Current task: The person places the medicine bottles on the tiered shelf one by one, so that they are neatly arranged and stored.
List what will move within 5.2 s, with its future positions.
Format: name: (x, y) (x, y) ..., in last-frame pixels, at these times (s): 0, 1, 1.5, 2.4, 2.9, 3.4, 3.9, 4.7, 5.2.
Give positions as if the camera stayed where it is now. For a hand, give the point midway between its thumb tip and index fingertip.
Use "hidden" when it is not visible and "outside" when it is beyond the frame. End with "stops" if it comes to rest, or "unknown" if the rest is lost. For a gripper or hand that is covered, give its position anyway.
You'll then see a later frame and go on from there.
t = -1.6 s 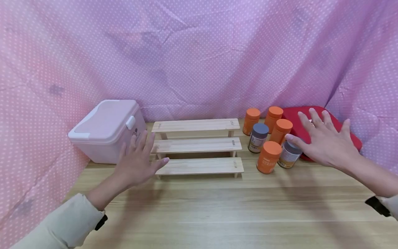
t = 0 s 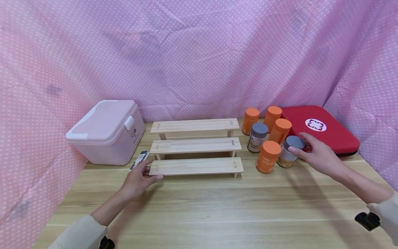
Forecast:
tall gray-capped medicine bottle: (290, 152) (290, 152) (301, 147) (303, 111) (265, 100) (234, 97) (202, 98) (179, 113) (180, 112)
right hand: (295, 142) (293, 143) (308, 140) (314, 100) (271, 88) (233, 86) (197, 88) (171, 104) (179, 96)

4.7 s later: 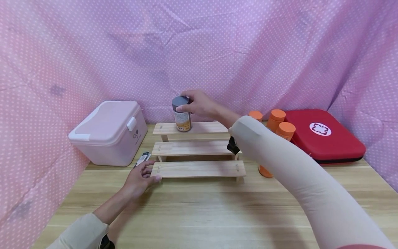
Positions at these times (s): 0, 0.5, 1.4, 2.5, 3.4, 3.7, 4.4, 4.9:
large orange medicine bottle: (265, 172) (265, 172) (265, 172) (272, 161) (271, 161) (273, 156) (275, 136) (247, 114)
right hand: (174, 105) (182, 98) (261, 122) (272, 151) (271, 150) (276, 145) (279, 124) (250, 101)

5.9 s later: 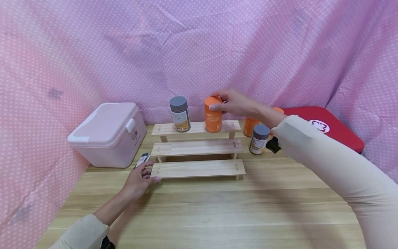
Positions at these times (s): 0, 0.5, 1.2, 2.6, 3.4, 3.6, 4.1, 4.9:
orange medicine bottle: (282, 134) (282, 134) (282, 134) (282, 138) (283, 145) (273, 147) (233, 142) (186, 137)
right hand: (208, 103) (226, 100) (278, 115) (281, 127) (285, 136) (275, 139) (233, 133) (176, 129)

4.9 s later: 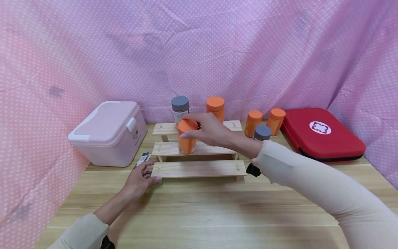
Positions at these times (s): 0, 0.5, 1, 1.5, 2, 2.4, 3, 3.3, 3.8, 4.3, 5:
small gray-capped medicine bottle: (262, 133) (262, 133) (262, 133) (262, 133) (262, 133) (262, 133) (262, 133) (263, 141) (262, 140) (263, 141) (272, 143)
right hand: (178, 129) (176, 130) (173, 129) (182, 129) (227, 142) (247, 137) (262, 125) (262, 130) (261, 131) (262, 132) (273, 134)

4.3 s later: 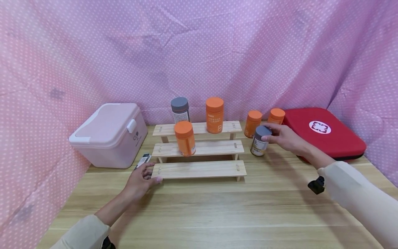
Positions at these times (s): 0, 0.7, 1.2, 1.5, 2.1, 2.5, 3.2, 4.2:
small gray-capped medicine bottle: (261, 141) (270, 143) (265, 144) (250, 140) (221, 137) stops
right hand: (261, 132) (272, 134) (267, 134) (252, 130) (219, 130) (215, 130) (225, 129) (273, 115)

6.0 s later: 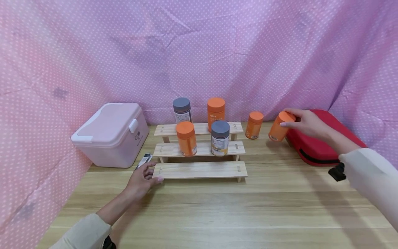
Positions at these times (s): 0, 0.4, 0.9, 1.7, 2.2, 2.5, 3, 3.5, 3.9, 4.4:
orange medicine bottle: (281, 127) (282, 136) (275, 150) (239, 159) (200, 161) (188, 160) stops
right hand: (281, 118) (284, 128) (278, 142) (239, 153) (193, 159) (180, 156) (177, 156) (188, 156) (221, 162) (257, 139)

